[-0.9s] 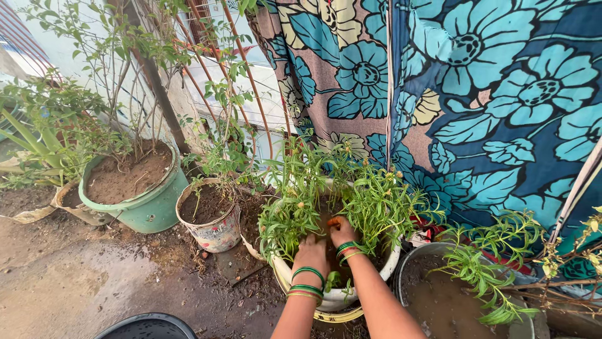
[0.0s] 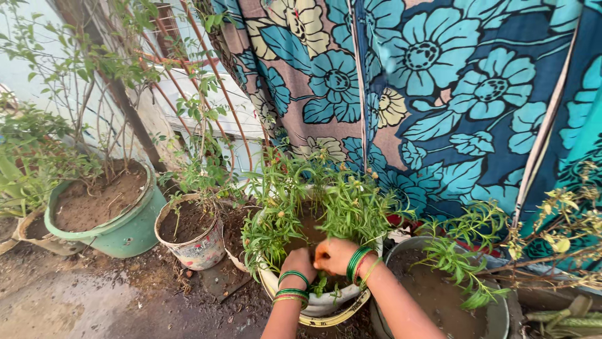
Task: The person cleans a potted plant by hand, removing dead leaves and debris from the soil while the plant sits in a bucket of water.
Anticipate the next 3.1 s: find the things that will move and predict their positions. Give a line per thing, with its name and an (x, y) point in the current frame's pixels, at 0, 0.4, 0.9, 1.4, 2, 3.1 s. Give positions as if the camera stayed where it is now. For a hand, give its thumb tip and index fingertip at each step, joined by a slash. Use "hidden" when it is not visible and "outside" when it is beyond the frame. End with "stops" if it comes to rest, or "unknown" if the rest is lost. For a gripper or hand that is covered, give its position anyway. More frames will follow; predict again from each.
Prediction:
left hand: (318, 258)/(313, 255) (320, 255)/(315, 244) (326, 256)/(321, 247) (424, 291)/(427, 281) (385, 251)/(392, 237) (262, 292)/(257, 279)
right hand: (315, 260)/(316, 260) (385, 251)/(385, 249) (390, 246)/(388, 241) (404, 244)/(404, 241) (415, 252)/(412, 245) (351, 261)/(352, 257)

